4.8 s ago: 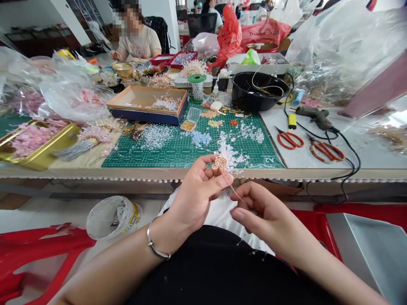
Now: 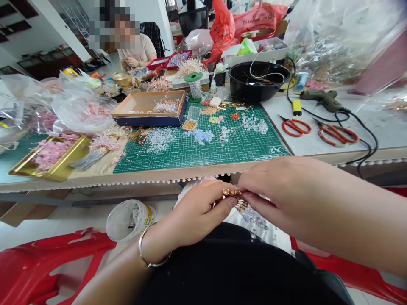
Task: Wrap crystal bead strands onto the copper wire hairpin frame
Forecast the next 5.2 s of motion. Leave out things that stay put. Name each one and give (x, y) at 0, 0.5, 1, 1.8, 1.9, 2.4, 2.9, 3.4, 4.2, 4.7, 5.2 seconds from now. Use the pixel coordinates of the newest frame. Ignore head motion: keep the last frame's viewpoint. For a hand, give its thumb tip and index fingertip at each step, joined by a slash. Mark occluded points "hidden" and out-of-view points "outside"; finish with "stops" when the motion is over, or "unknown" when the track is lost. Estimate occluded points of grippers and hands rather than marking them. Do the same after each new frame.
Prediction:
copper hairpin with crystal bead sprays: (243, 206) (229, 177) (228, 176) (226, 183) (227, 185) (228, 189) (239, 190) (230, 178) (223, 182) (224, 197) (233, 226)
left hand: (235, 202)/(244, 206) (216, 178)/(220, 180) (215, 179)/(220, 178) (219, 192)/(222, 188) (219, 193)/(223, 188) (218, 196)/(226, 191) (230, 193)/(239, 184) (221, 178)/(225, 178) (216, 182)/(225, 177) (221, 195)/(232, 194) (223, 213)/(234, 210)

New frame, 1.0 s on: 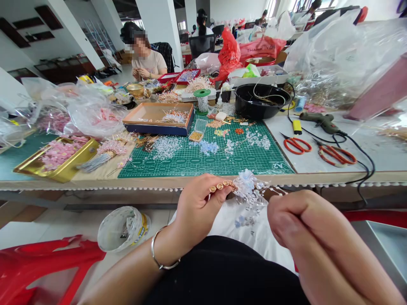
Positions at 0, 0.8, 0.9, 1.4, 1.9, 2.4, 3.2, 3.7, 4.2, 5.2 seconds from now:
copper hairpin with crystal bead sprays: (240, 188) (242, 195) (242, 196) (244, 200) (250, 202) (243, 190) (237, 193) (237, 208) (243, 238) (253, 248)
left hand: (229, 190)/(233, 189) (232, 202)/(236, 199) (232, 203)/(238, 199) (232, 207)/(241, 202) (242, 204)/(249, 197) (234, 189)/(237, 190) (229, 193)/(237, 188) (234, 205)/(244, 205) (234, 224)/(244, 222) (255, 238)/(250, 235)

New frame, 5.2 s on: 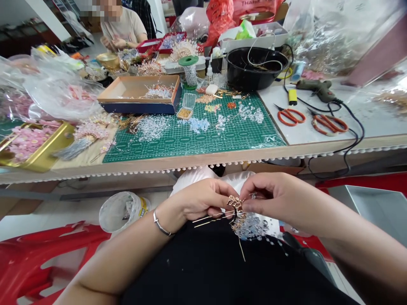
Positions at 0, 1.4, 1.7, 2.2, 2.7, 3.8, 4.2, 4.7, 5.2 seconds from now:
copper hairpin with crystal bead sprays: (240, 217) (244, 204) (245, 194) (236, 189) (206, 126) (199, 131) (197, 137) (185, 130) (184, 130)
left hand: (242, 208)/(238, 205) (240, 182)/(239, 188) (225, 195)/(224, 203) (229, 184)/(231, 191) (193, 131)/(198, 142) (191, 144)/(200, 142) (192, 141)/(196, 142) (176, 144)/(180, 132) (175, 139)/(180, 137)
right hand: (242, 203)/(245, 205) (241, 185)/(245, 193) (247, 180)/(248, 188) (242, 170)/(230, 164) (197, 175)/(195, 155) (193, 149)/(199, 165) (198, 168)/(207, 190) (238, 201)/(212, 181) unknown

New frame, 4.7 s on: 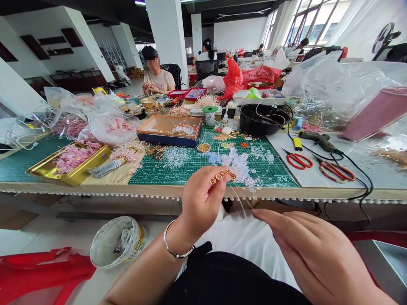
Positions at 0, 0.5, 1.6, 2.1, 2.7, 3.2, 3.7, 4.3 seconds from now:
copper hairpin with crystal bead sprays: (233, 171) (234, 172) (241, 175) (243, 174) (240, 174) (238, 177) (235, 173) (232, 168)
left hand: (224, 180)/(230, 172) (226, 177)/(232, 176) (235, 175)/(237, 179) (237, 179)/(241, 177) (238, 181)/(244, 183) (234, 182)/(239, 182) (231, 178)/(236, 177) (221, 168)/(227, 178)

